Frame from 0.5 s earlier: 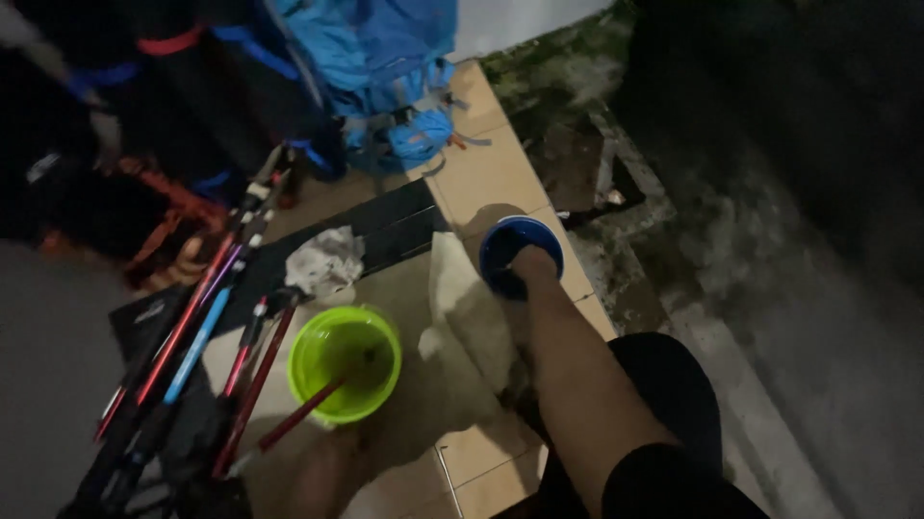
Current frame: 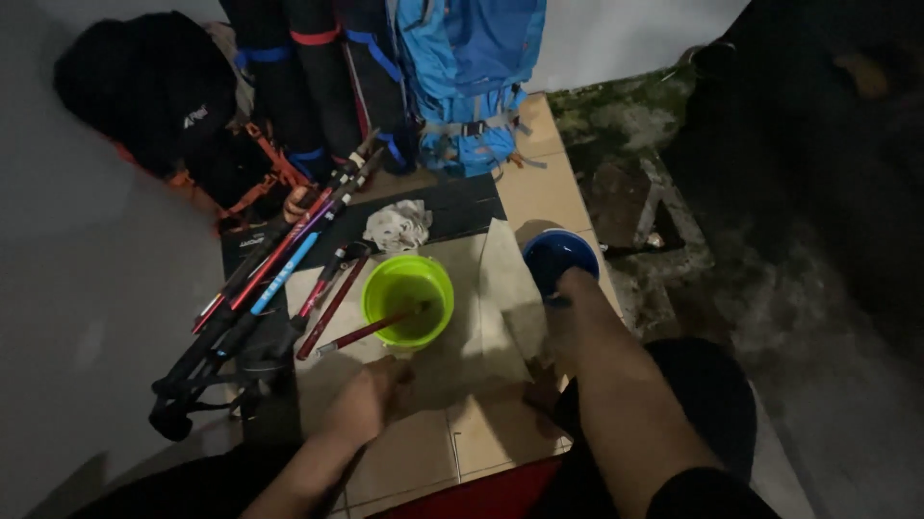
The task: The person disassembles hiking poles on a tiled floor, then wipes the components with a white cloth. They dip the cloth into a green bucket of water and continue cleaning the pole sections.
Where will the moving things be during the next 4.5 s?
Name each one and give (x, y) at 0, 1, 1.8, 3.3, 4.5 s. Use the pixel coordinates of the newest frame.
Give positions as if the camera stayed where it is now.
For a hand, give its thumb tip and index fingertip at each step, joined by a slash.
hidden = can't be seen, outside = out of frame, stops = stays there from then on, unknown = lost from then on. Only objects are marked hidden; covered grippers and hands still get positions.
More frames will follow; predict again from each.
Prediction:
orange toothbrush: hidden (431, 326) (424, 305) (411, 320) (390, 345)
left hand: (403, 391)/(412, 382) (331, 342)/(341, 349) (345, 343)/(351, 352) (351, 342)/(351, 345) (360, 338)/(357, 340)
right hand: (553, 289)/(565, 288) (461, 321)/(459, 337) (435, 316)/(449, 324) (421, 332)/(432, 333) (410, 364)/(410, 352)

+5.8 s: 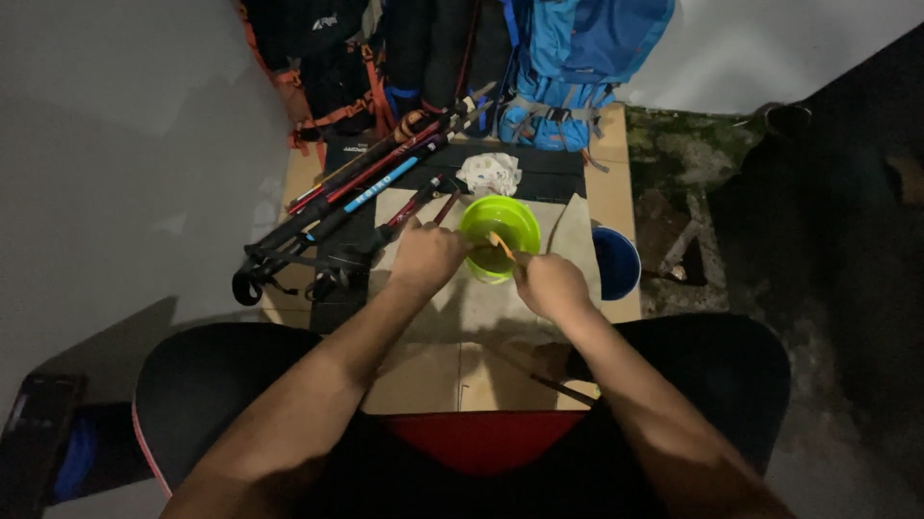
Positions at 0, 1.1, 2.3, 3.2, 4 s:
orange toothbrush: (508, 251) (516, 247) (517, 245) (506, 245) (523, 238)
left hand: (459, 246)/(454, 251) (455, 248)/(456, 245) (458, 240)/(453, 242) (457, 245)/(458, 247) (440, 246)/(442, 245)
right hand: (518, 265)/(524, 279) (521, 261)/(527, 263) (529, 267)/(533, 267) (520, 271)/(524, 276) (537, 255)/(533, 252)

